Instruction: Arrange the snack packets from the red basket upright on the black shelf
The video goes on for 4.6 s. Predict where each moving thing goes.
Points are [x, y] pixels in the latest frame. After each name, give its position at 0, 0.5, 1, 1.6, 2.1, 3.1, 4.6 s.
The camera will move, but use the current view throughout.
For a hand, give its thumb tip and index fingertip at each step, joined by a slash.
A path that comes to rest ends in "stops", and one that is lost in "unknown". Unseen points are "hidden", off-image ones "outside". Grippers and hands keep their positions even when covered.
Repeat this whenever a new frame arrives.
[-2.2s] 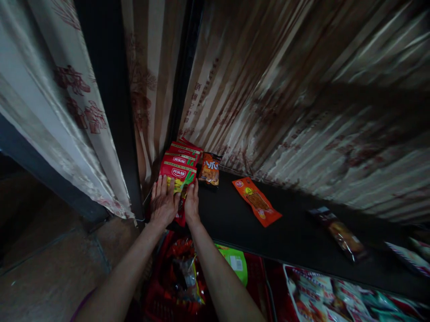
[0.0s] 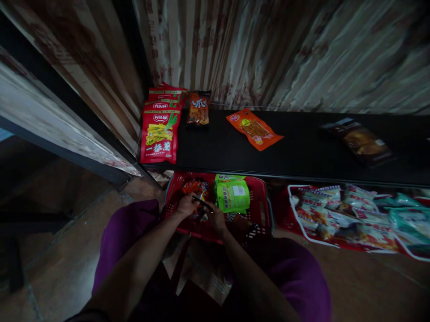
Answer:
orange and black snack packet: [202, 207] [222, 226] [229, 290] outside outside [228, 312] [200, 251]
left hand: [197, 203]/[197, 198] [217, 209]/[215, 204] [221, 247]/[215, 238] [210, 296]/[203, 280] [217, 314]/[221, 282] outside/[220, 275] [198, 257]/[194, 232]
right hand: [205, 209]/[202, 204] [242, 217]/[233, 213] [260, 260]/[247, 255] [265, 320]/[254, 289] [272, 292]/[270, 278] [259, 275]/[255, 258] [213, 313]/[225, 254]

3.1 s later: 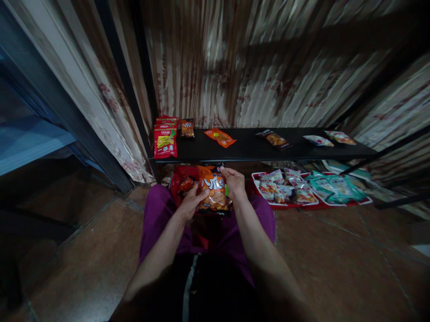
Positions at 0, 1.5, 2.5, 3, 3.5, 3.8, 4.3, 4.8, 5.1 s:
orange and black snack packet: [213, 189] [199, 172] [203, 170] [204, 166] [200, 167] [196, 174] [206, 183] stops
left hand: [210, 190]/[209, 181] [199, 170]/[195, 170] [201, 171]/[200, 169] [194, 170]/[195, 163] [206, 171]/[201, 164] [199, 174]/[199, 170] [205, 186]/[206, 177] [199, 170]/[201, 166] [198, 165]/[199, 165]
right hand: [220, 167]/[220, 170] [207, 188]/[210, 175] [213, 180]/[211, 176] [207, 180]/[210, 171] [199, 188]/[201, 174] [209, 179]/[207, 176] [215, 163]/[217, 164] [214, 163]/[215, 165] [213, 163]/[214, 166]

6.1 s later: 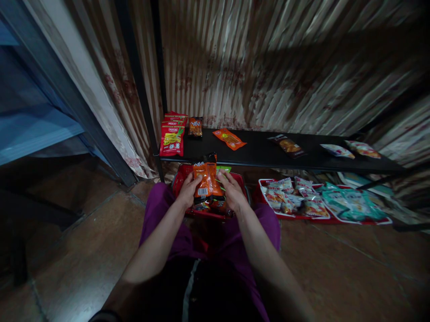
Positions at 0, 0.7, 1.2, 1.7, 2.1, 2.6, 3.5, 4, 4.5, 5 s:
orange and black snack packet: [208, 178] [203, 175] [201, 170] [209, 177] [212, 178] [210, 179] [212, 183] [214, 184] [208, 176] [209, 169]
right hand: [218, 173]/[218, 171] [211, 189]/[212, 179] [210, 189]/[209, 173] [204, 190]/[215, 174] [213, 189]/[214, 179] [218, 189]/[212, 186] [227, 166]/[225, 169] [225, 162]/[226, 167] [217, 174]/[215, 172] [211, 187]/[213, 177]

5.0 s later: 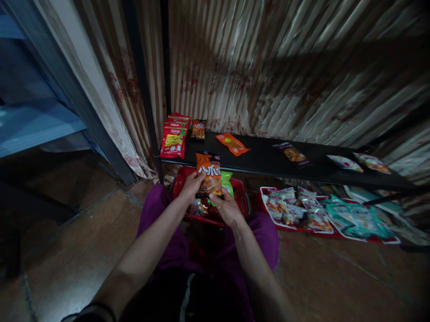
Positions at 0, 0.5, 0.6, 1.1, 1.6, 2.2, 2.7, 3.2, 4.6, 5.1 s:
orange and black snack packet: [209, 175] [209, 175] [209, 173] [213, 161] [215, 164] [214, 149] [211, 140] [205, 130] [202, 133] [201, 133]
left hand: [208, 172]/[207, 174] [208, 170]/[206, 174] [208, 169]/[206, 172] [207, 168]/[205, 162] [206, 169]/[204, 163] [206, 157]/[206, 152] [205, 150]/[203, 141] [201, 141]/[198, 132] [199, 145]/[199, 136] [199, 144]/[197, 135]
right hand: [210, 194]/[212, 184] [209, 195]/[212, 182] [210, 194]/[213, 181] [213, 179]/[215, 172] [226, 147]/[226, 147] [223, 133]/[225, 135] [221, 125]/[222, 127] [207, 133]/[212, 129] [209, 130]/[211, 130] unknown

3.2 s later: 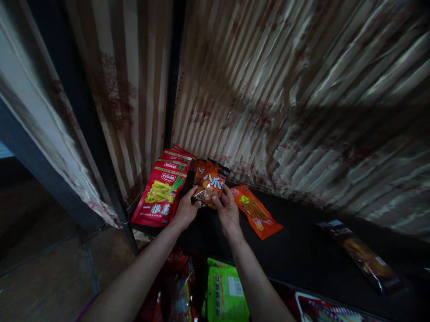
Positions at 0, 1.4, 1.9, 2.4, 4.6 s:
orange and black snack packet: [210, 186] [205, 185] [204, 185] [204, 186] [200, 183]
right hand: [214, 195]/[222, 185] [217, 184]/[220, 182] unknown

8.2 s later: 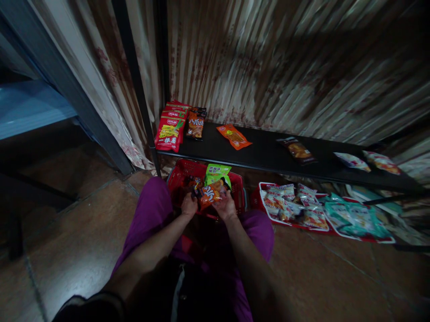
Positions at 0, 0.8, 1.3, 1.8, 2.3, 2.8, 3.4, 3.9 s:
orange and black snack packet: [211, 194] [202, 189] [208, 193] [204, 196] [202, 197] [206, 193] [213, 188] [217, 184]
left hand: [196, 198]/[195, 194] [190, 172]/[191, 173] [205, 173]/[206, 174] [206, 175]/[204, 177] [202, 176]/[201, 178] [203, 177]/[203, 180] [209, 196]/[209, 189] [206, 203]/[207, 193]

